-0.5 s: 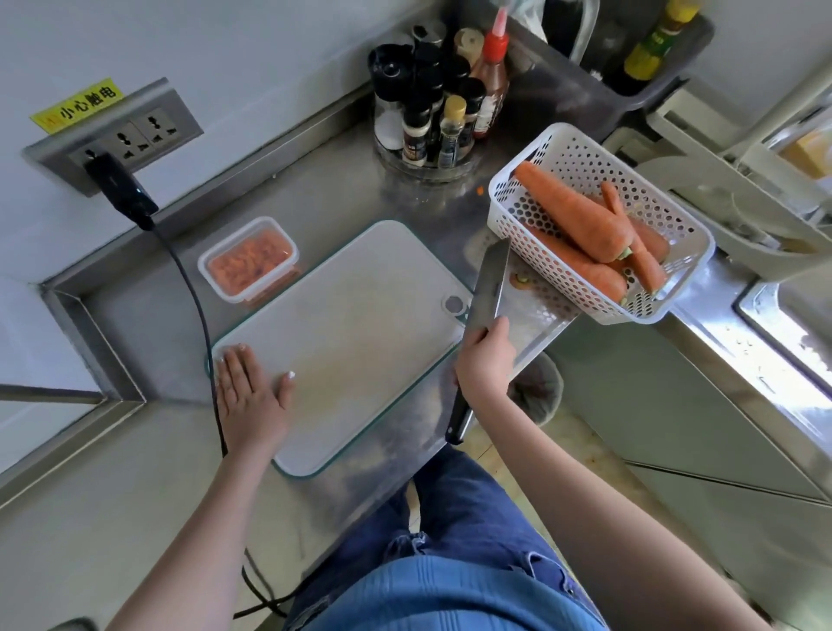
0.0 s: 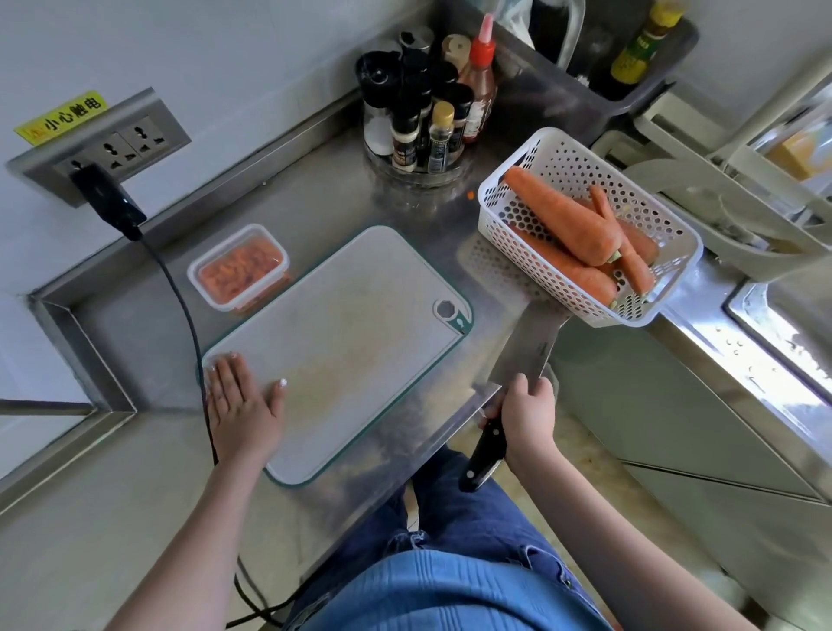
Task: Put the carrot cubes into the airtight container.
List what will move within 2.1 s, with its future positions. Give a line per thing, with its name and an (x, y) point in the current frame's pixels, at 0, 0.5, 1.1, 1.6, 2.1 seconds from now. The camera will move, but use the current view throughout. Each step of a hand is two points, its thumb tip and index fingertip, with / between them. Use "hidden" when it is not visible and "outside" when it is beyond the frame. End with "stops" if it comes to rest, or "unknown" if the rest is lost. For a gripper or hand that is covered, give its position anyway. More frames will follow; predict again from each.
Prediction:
kitchen knife with black handle: (514, 388) (515, 381) (521, 405) (495, 385) (455, 370)
white cutting board with green rim: (337, 353) (337, 353) (337, 353) (350, 364) (379, 369)
left hand: (275, 381)/(229, 358) (276, 381)/(229, 359) (277, 383)/(231, 358) (291, 394)/(250, 362) (315, 388)/(275, 356)
right hand: (519, 381)/(511, 389) (520, 370)/(517, 376) (527, 401)/(522, 409) (502, 388)/(503, 398) (455, 400)/(469, 386)

